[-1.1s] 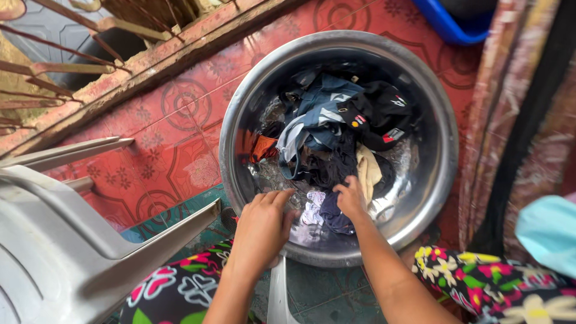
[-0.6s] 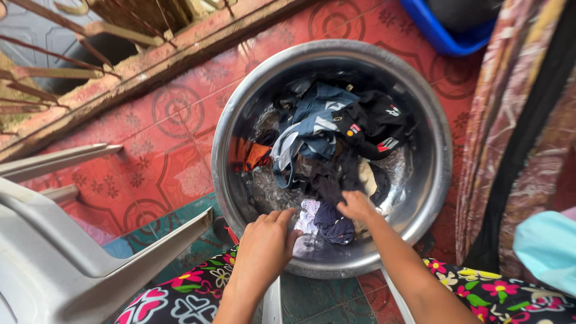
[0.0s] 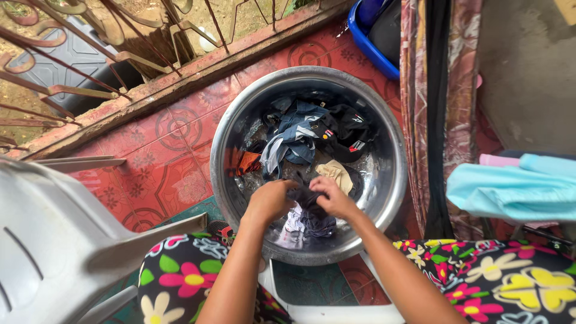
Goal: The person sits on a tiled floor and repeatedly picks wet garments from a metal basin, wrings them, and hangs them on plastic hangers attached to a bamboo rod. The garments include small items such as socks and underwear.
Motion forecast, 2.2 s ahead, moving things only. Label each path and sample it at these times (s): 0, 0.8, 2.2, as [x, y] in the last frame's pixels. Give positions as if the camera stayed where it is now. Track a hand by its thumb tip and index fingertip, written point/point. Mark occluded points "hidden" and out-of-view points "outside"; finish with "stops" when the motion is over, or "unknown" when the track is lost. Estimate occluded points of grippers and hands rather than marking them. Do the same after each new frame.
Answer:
black underwear garment: [304, 193] [366, 190] outside
left hand: [296, 204]/[297, 183] [299, 195]/[288, 176] [429, 261]/[427, 256]
right hand: [319, 199]/[313, 193] [459, 161]/[460, 159] outside

